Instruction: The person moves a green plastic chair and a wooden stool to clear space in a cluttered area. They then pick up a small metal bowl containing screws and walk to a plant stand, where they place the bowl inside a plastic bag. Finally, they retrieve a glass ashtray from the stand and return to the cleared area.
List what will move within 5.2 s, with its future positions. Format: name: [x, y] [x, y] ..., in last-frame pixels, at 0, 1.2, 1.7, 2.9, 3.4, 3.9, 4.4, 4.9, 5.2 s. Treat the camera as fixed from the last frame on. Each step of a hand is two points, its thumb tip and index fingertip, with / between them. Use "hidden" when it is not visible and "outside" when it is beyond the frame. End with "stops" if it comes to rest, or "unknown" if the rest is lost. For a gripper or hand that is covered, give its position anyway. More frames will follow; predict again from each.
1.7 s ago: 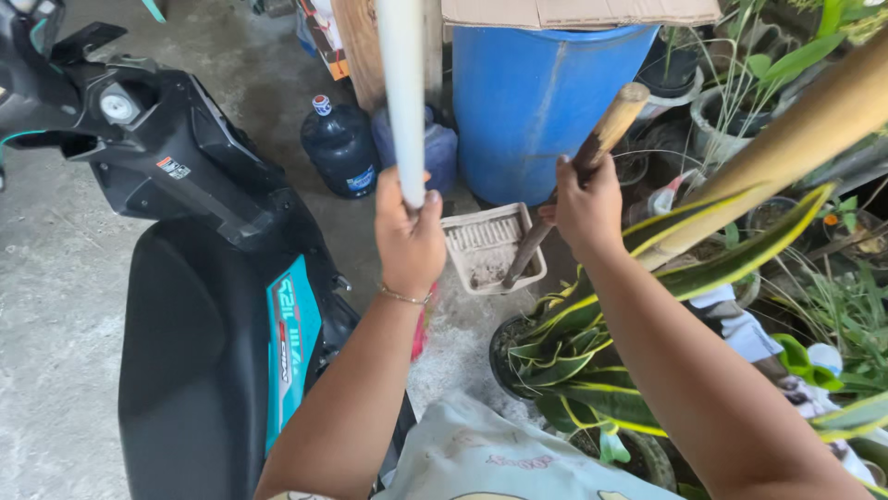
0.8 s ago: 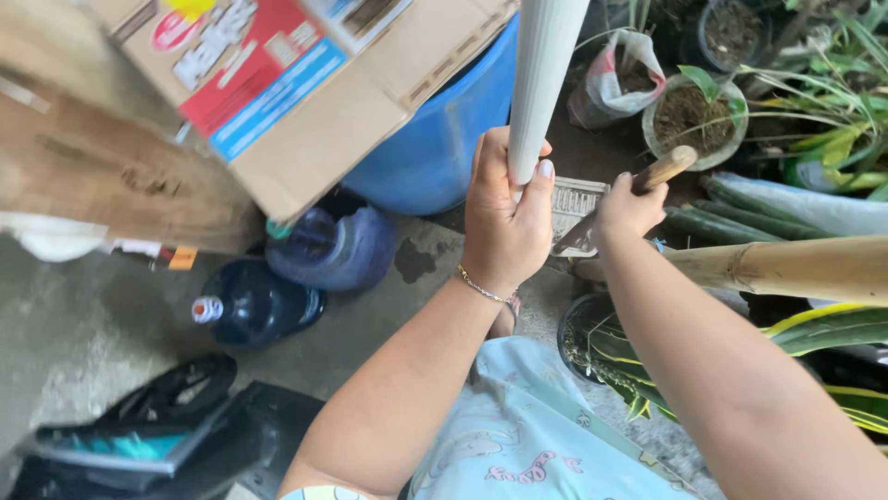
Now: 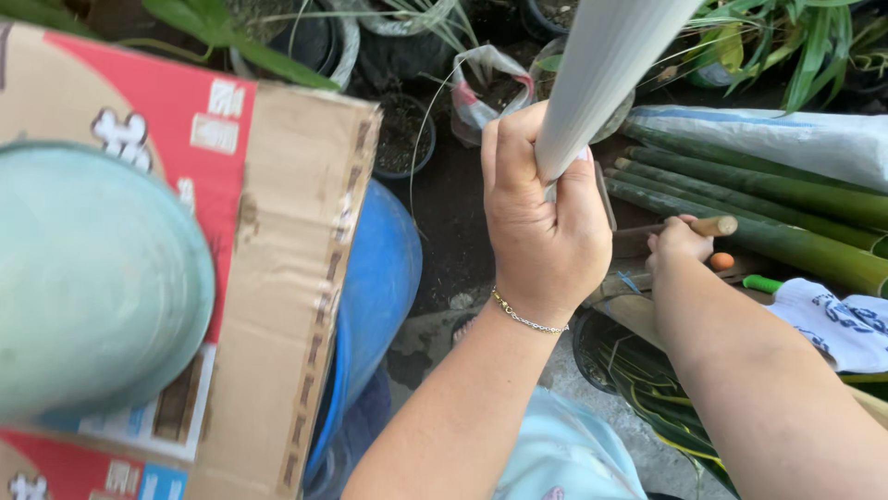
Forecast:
broom with grey handle and red head: [566, 136] [833, 232] [663, 214] hidden hidden hidden hidden hidden hidden
white dustpan with wooden handle: [624, 243] [598, 228] [598, 228] hidden hidden hidden hidden hidden hidden
left hand: [581, 139]/[579, 128] [782, 249]/[805, 233] [592, 251]/[607, 271] outside outside outside outside outside outside
right hand: [676, 218]/[684, 220] [685, 270]/[663, 253] [617, 293]/[607, 266] outside outside outside outside outside outside

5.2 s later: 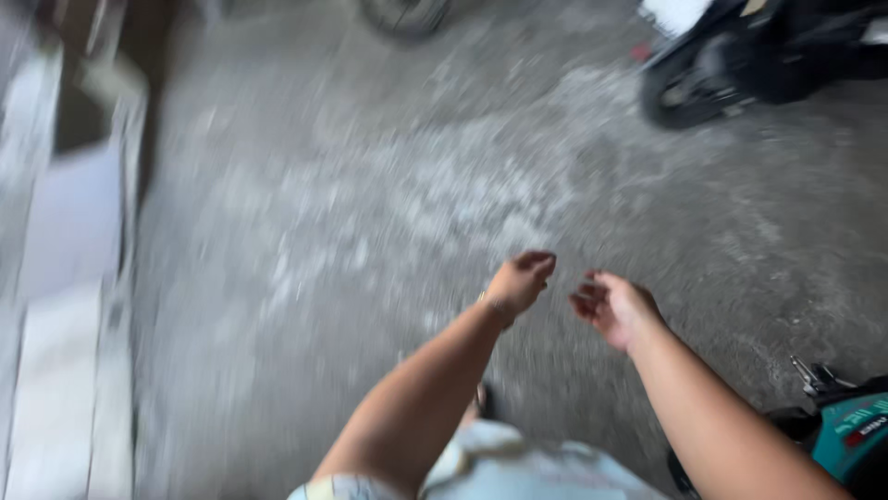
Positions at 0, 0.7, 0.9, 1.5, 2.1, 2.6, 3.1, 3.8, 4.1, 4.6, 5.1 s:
left hand: [553, 260]/[553, 257] outside/[887, 155] outside outside outside outside outside outside outside outside outside
right hand: [599, 269]/[586, 270] outside outside outside outside outside outside outside outside outside outside

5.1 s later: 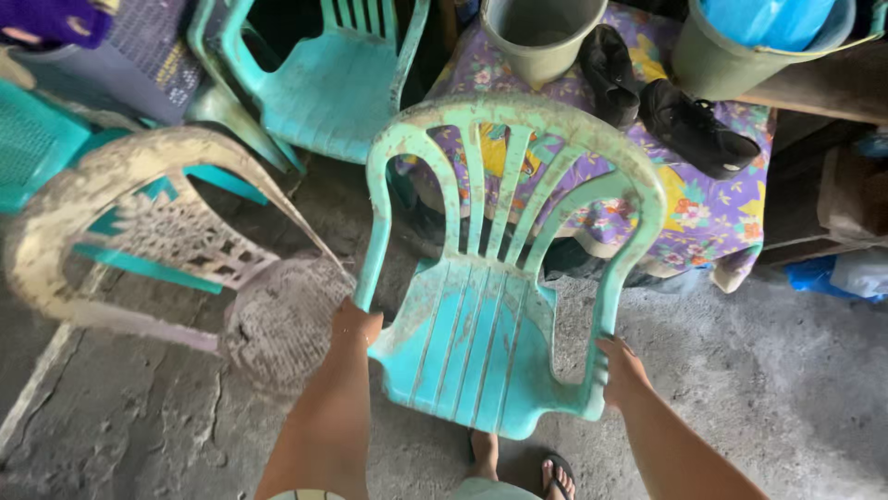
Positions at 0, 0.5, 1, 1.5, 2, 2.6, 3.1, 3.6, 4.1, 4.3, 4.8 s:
worn green plastic armchair: [486, 285] [505, 300] [618, 307] [626, 291] [650, 280] [645, 274] [645, 274] [645, 274] [657, 275] [657, 280] [663, 304]
weathered beige chair with ornate back: [250, 285] [250, 285] [250, 285] [250, 285] [250, 285] [269, 279] [330, 241] [438, 205] [465, 200] stops
left hand: [375, 314]/[345, 298] [392, 309]/[371, 305] [513, 288]/[501, 292] [527, 276]/[511, 285] [548, 280]/[535, 290] [228, 155]/[228, 171] [399, 165]/[393, 175] [568, 160]/[547, 164] [545, 268]/[520, 281] [548, 274]/[523, 286] [554, 296]/[528, 306]
right hand: [599, 339]/[597, 337] [639, 349]/[635, 352] [789, 379]/[781, 384] [789, 337]/[787, 340] [829, 335]/[854, 340] [475, 264]/[500, 239] [517, 231]/[553, 214] [680, 313]/[727, 300] [810, 342]/[811, 347] [857, 333]/[861, 336] [828, 361]/[820, 377]

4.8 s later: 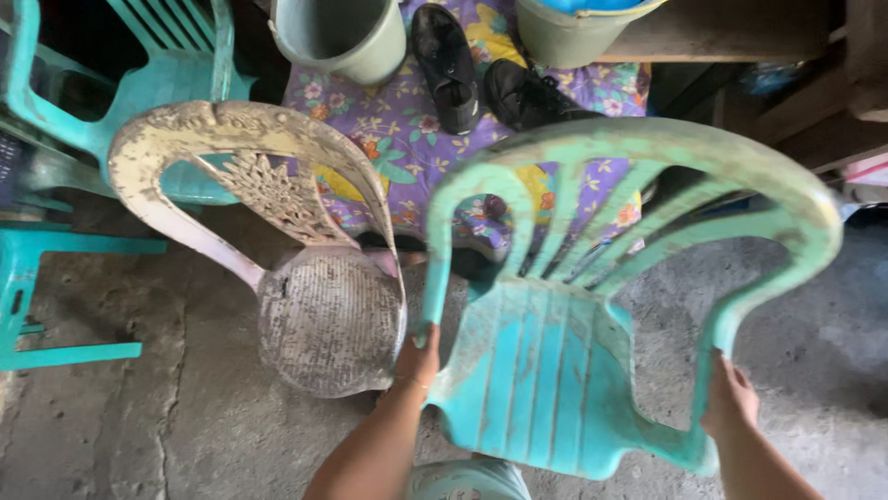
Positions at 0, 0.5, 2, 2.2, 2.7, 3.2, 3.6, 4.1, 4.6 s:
worn green plastic armchair: [555, 306] [567, 283] stops
black lace-up shoe: [445, 67] [445, 67] [445, 67] [445, 67] [445, 67] [455, 46] [499, 50] outside outside
black lace-up shoe: [534, 100] [534, 100] [534, 100] [534, 100] [534, 100] [534, 100] [573, 109] outside outside
left hand: [435, 323]/[420, 333] [458, 307]/[444, 319] [342, 270]/[341, 277] [370, 223]/[365, 220] [483, 108]/[476, 99] [472, 87]/[473, 68] [503, 27]/[476, 30] outside outside
right hand: [715, 349]/[715, 360] [731, 313]/[749, 333] [438, 132]/[451, 126] [541, 75]/[537, 74] [708, 69]/[696, 70] [634, 127]/[621, 136] [635, 124]/[633, 122] outside outside

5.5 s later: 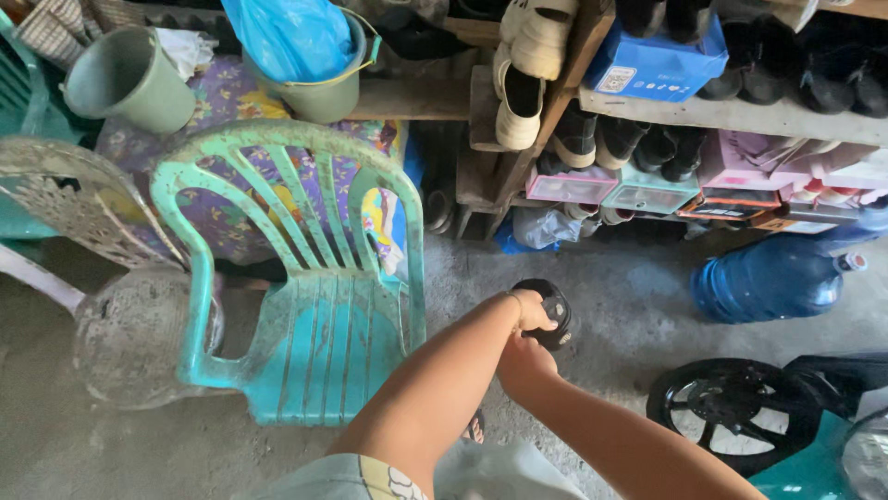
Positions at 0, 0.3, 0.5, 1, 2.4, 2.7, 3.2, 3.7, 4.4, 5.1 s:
black lace-up shoe: [542, 308] [508, 273] [488, 237] [440, 168] [426, 189] [429, 180] [424, 177] [423, 94] [400, 75] [425, 91]
black lace-up shoe: [552, 337] [525, 289] [497, 238] hidden [418, 165] [407, 158] [393, 155] [385, 63] [432, 34] [454, 73]
left hand: [558, 329]/[541, 305] [528, 285]/[511, 276] [508, 238]/[488, 234] [464, 155]/[462, 173] [453, 188]/[449, 196] [455, 184]/[449, 190] [455, 174]/[446, 188] [446, 93]/[427, 110] [433, 104]/[435, 105] [440, 129]/[442, 120]
right hand: [512, 371]/[507, 345] [496, 332]/[488, 302] [483, 282]/[477, 265] [471, 199]/[469, 192] [455, 118]/[454, 124] [461, 119]/[460, 120] [449, 127]/[454, 131] [423, 59]/[415, 58] [427, 129]/[438, 98] [459, 156]/[472, 143]

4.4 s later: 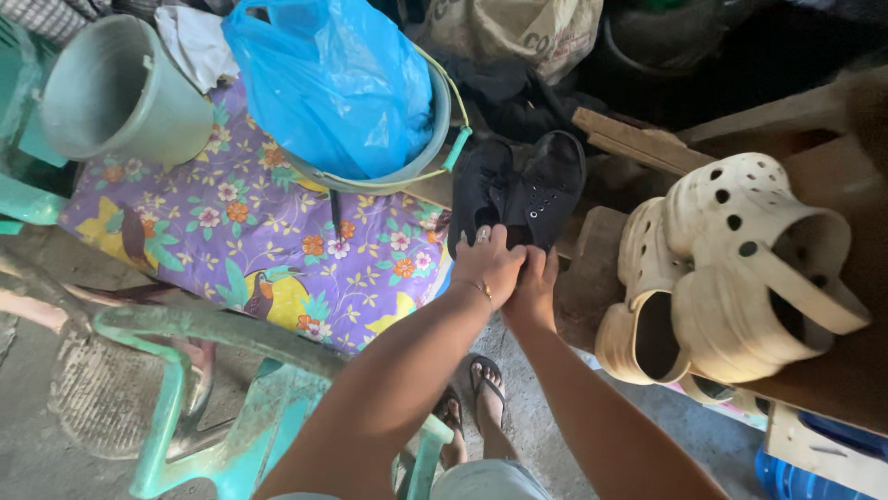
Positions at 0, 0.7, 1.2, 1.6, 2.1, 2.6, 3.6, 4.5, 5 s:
black lace-up shoe: [480, 192] [511, 207] [521, 198] [521, 202] [525, 201] [525, 211] [525, 213] [525, 203] [525, 203]
black lace-up shoe: [545, 192] [563, 222] [569, 228] [569, 226] [579, 224] [570, 223] stops
left hand: [513, 264]/[518, 259] [514, 281]/[521, 265] [511, 278]/[527, 239] [535, 303]/[542, 275] [537, 286]/[554, 251] [490, 236]/[480, 237] [470, 216]/[465, 223] [515, 264]/[513, 252] [368, 493]/[397, 430]
right hand: [496, 280]/[524, 247] [530, 293]/[553, 281] [528, 302]/[560, 287] [534, 305]/[555, 291] [534, 304]/[557, 287] [533, 303]/[551, 294] [546, 272]/[548, 273] [548, 260]/[498, 267] [473, 413]/[494, 357]

